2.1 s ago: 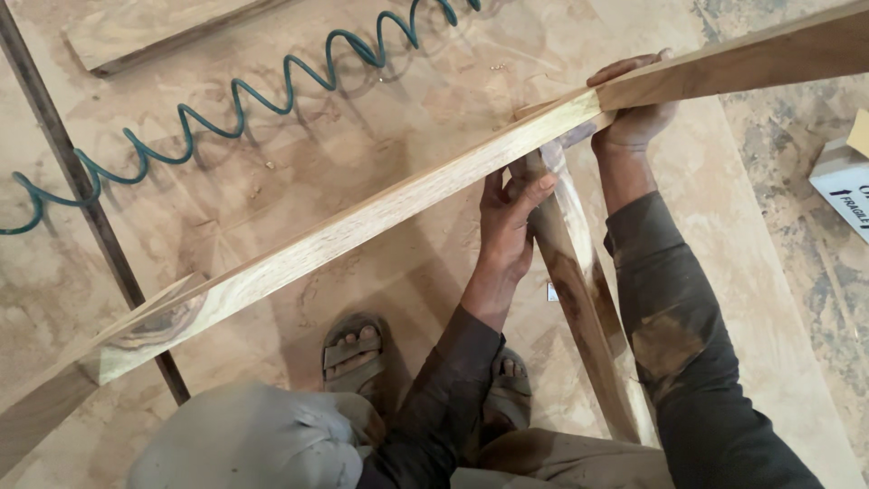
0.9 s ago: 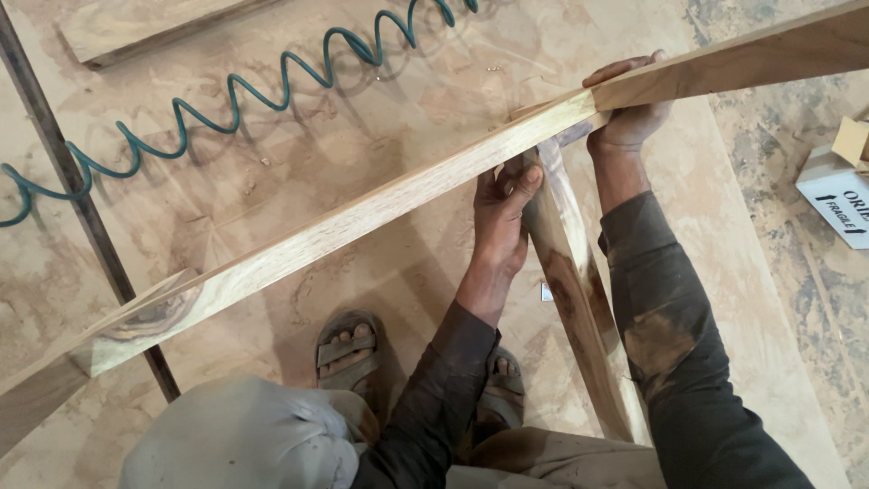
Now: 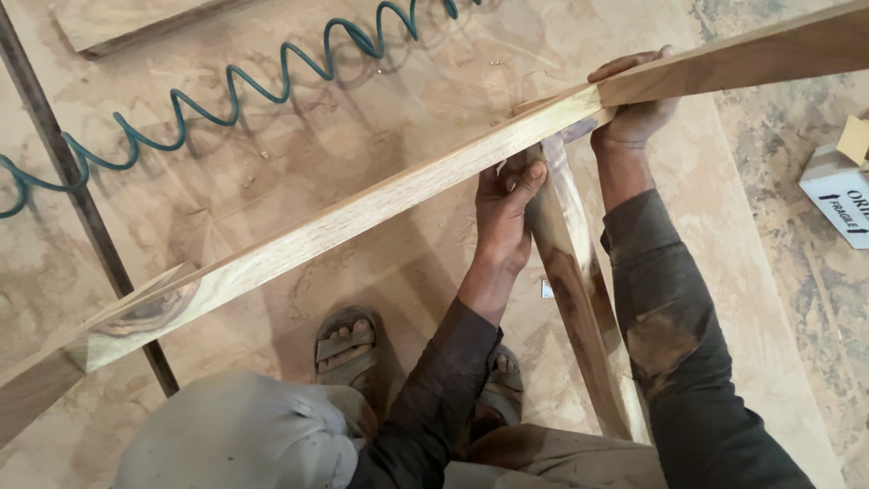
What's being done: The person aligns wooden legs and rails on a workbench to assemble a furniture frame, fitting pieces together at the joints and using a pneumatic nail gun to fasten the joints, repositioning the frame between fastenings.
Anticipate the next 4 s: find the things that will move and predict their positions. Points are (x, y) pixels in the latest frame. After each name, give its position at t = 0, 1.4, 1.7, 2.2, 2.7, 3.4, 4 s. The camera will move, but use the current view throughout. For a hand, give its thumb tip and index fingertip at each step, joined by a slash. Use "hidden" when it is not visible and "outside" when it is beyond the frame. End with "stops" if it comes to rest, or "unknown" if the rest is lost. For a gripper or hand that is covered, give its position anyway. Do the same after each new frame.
left hand: (543, 168)/(519, 146) (531, 174)/(512, 147) (523, 172)/(512, 146) (526, 173)/(486, 133) (526, 173)/(485, 130) (524, 171)/(480, 129) (511, 167)/(473, 124)
right hand: (674, 58)/(637, 59) (670, 63)/(638, 57) (671, 58)/(639, 58) (675, 57)/(641, 59) (674, 60)/(642, 61) (671, 61)/(636, 62) (653, 56)/(623, 56)

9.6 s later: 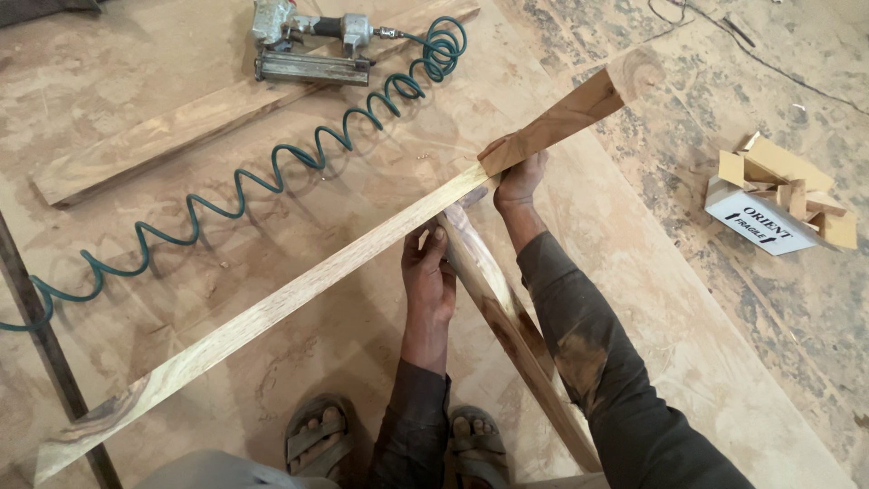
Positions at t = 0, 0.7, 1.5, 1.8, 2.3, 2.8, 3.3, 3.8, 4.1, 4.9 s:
left hand: (442, 228)/(429, 210) (441, 224)/(429, 208) (441, 226)/(429, 209) (441, 227)/(429, 210) (442, 226)/(430, 211) (442, 226)/(430, 210) (444, 232)/(433, 216) (423, 246)/(416, 228) (413, 244)/(410, 231) (429, 242)/(424, 226)
right hand: (529, 134)/(509, 138) (531, 131)/(509, 135) (530, 129)/(513, 130) (531, 129)/(514, 130) (533, 129)/(509, 132) (533, 126)/(513, 128) (532, 127)/(517, 130) (536, 117)/(523, 119) stops

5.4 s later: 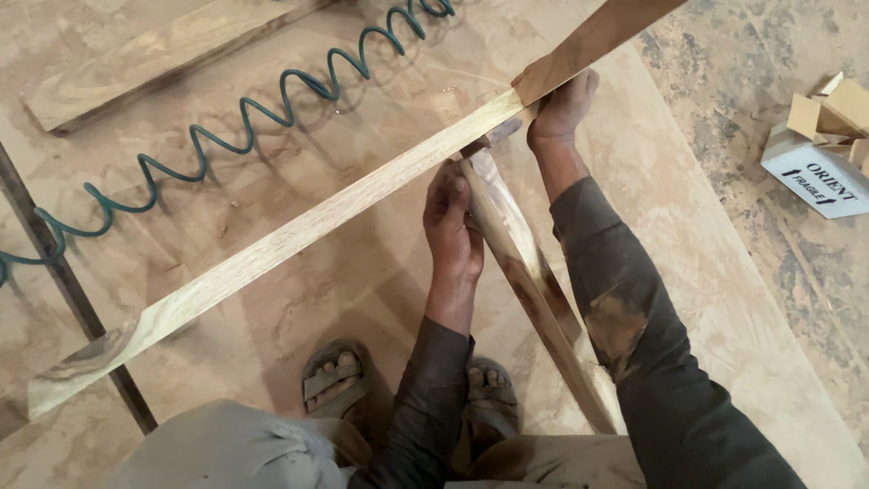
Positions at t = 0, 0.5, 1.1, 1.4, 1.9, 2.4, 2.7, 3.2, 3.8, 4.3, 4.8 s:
wooden frame of two legs joined by a rail: (291, 238) (292, 245) (298, 240) (291, 222) (285, 230) (272, 226) (272, 218) (256, 195) (232, 168) (212, 181) (221, 174)
left hand: (460, 184)/(455, 163) (461, 179)/(461, 167) (437, 177)/(443, 161) (409, 192)/(413, 181) (460, 194)/(447, 191) (489, 210)/(469, 201) (493, 147)/(477, 103) (454, 116)/(465, 85) (428, 82)/(431, 61) (427, 81)/(430, 63) (434, 83)/(427, 70)
right hand: (582, 58)/(558, 63) (582, 61)/(553, 64) (584, 56)/(548, 66) (591, 36)/(575, 43) (587, 43)/(570, 52) (568, 40)/(553, 42) (556, 31)/(537, 41) (523, 17)/(501, 39) (490, 1)/(479, 18) (462, 61)/(465, 62) (462, 70)/(466, 61)

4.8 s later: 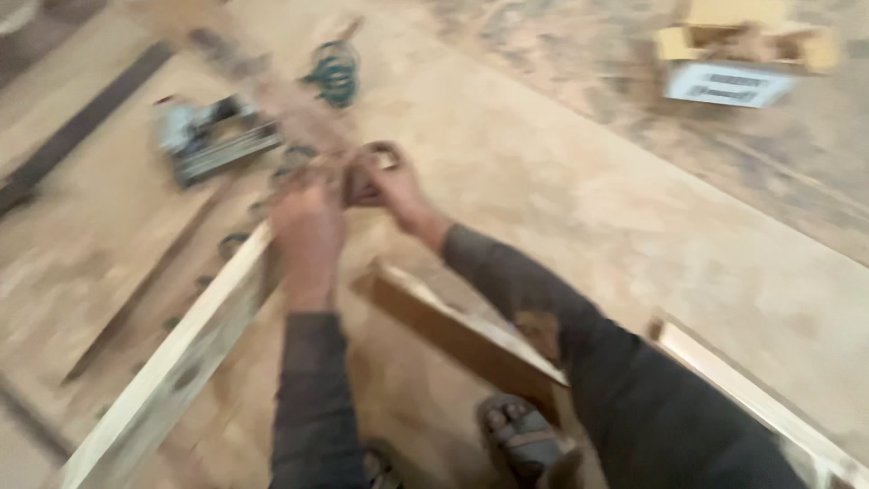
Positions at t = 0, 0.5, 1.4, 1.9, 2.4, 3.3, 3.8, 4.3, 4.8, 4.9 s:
wooden frame of two legs joined by a rail: (204, 333) (240, 297) (238, 295) (220, 337) (215, 349) (220, 340) (222, 343) (222, 347) (223, 351) (228, 355)
left hand: (337, 180)/(327, 173) (338, 185)/(330, 172) (352, 177)/(344, 164) (350, 179)/(350, 152) (353, 178)/(350, 152) (356, 180)/(349, 152) (351, 182)/(350, 149) (351, 183)/(352, 152) (358, 189)/(348, 160) (360, 197)/(352, 173)
right hand: (362, 157)/(369, 147) (358, 162)/(370, 150) (368, 153)/(382, 144) (377, 150)/(388, 142) (381, 147)/(390, 141) (404, 104)/(390, 126) (405, 86)/(389, 99) (388, 148)/(363, 96) (371, 169)/(352, 134) (377, 174)/(364, 142)

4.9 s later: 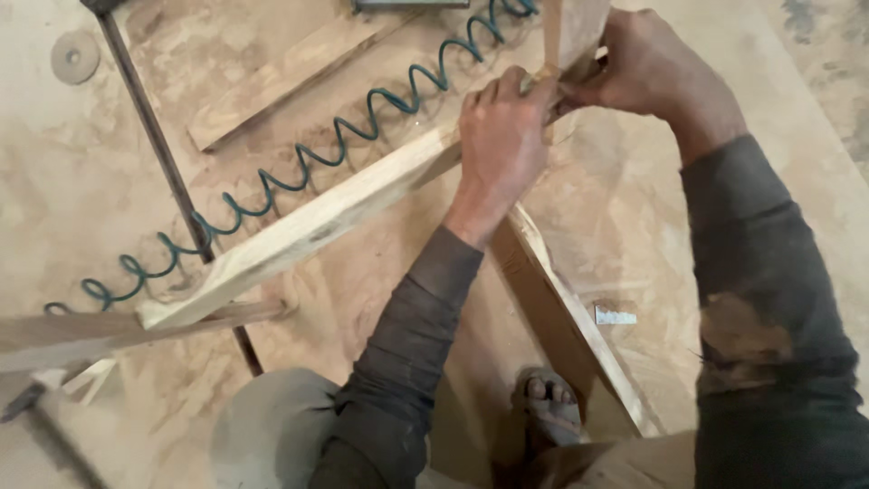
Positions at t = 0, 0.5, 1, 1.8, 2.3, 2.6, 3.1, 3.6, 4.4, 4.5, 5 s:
wooden frame of two legs joined by a rail: (346, 208) (359, 228) (404, 269) (389, 301) (412, 257) (449, 218) (455, 205) (432, 183) (395, 139) stops
left hand: (542, 116)/(550, 84) (541, 157)/(548, 127) (573, 162)/(568, 145) (576, 183)/(570, 164) (549, 194)/(505, 215) (525, 159)/(523, 191) (535, 138)/(516, 172) (536, 120)/(509, 156) (528, 91)/(508, 147) (532, 90)/(507, 143) (536, 85)/(505, 136)
right hand: (570, 95)/(576, 49) (608, 137)/(592, 54) (646, 119)/(638, 146) (581, 149)/(573, 170) (562, 132)/(557, 164) (553, 148)/(548, 160) (560, 120)/(556, 145) (556, 105)/(561, 134) (573, 80)/(546, 84) (573, 80)/(543, 87) (575, 83)/(545, 99)

